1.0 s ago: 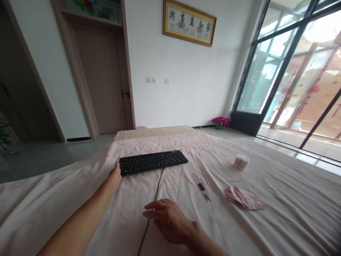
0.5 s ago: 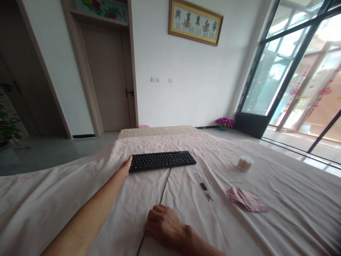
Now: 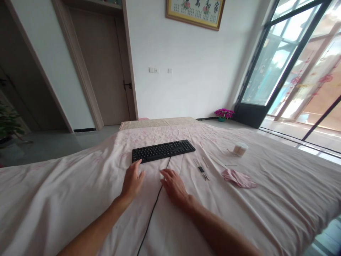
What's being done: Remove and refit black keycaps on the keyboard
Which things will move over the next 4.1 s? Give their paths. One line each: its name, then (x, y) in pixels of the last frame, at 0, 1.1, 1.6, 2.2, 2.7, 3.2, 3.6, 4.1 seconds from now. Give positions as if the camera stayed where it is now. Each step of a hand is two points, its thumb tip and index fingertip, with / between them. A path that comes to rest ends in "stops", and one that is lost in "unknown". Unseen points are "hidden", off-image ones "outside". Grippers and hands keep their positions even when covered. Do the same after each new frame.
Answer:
right hand: (164, 180)/(160, 171) (152, 182)/(153, 182) (159, 171)/(159, 173) (160, 175)/(155, 176) (159, 174)/(153, 175) (158, 174)/(153, 175) (164, 178)/(153, 176) (177, 166)/(170, 163)

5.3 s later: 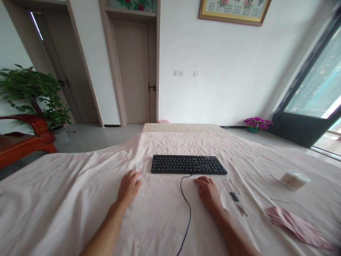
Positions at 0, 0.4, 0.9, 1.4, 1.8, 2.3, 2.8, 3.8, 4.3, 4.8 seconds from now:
right hand: (203, 187)/(194, 181) (203, 187)/(195, 181) (203, 188)/(195, 181) (202, 188)/(195, 181) (203, 187)/(195, 181) (202, 187)/(195, 181) (203, 187)/(195, 181) (203, 187)/(195, 181) (202, 187)/(194, 181) (206, 186)/(202, 174)

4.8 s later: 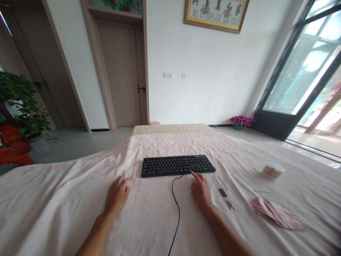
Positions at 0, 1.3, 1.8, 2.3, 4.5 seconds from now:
black wired keyboard: (178, 166) (165, 173) (166, 172) hidden (164, 172)
left hand: (125, 186)/(130, 178) (130, 166)/(134, 172) (120, 165)/(125, 164) unknown
right hand: (196, 185)/(192, 173) (203, 169)/(203, 167) (211, 165)/(203, 165) (205, 148)/(197, 145) (204, 165)/(201, 165)

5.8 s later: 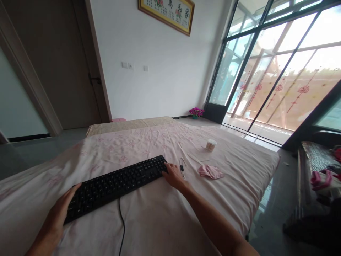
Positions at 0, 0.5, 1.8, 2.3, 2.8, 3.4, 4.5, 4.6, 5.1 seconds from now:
white brush with teal bristles: hidden hidden (158, 151) (159, 154) (161, 158) (149, 157) (138, 158) (127, 161) (134, 162)
right hand: (164, 171)/(165, 163) (198, 166)/(199, 160) (157, 150)/(156, 155) unknown

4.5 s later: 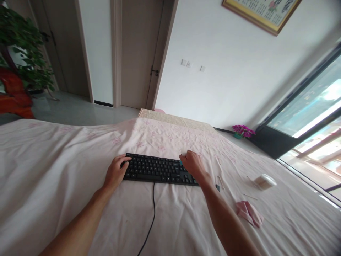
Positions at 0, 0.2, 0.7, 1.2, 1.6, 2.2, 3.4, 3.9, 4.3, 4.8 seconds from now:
white brush with teal bristles: (184, 157) (176, 156) (180, 159) (177, 164) (175, 169) (171, 170) (162, 161) (153, 163) (142, 161) (139, 164)
right hand: (182, 156)/(183, 160) (174, 154)/(174, 159) (179, 154)/(181, 161) unknown

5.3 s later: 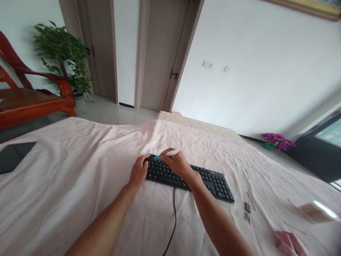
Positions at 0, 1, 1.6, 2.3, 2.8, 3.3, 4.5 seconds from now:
white brush with teal bristles: (166, 165) (169, 160) (162, 160) (157, 161) (156, 162) hidden (202, 163)

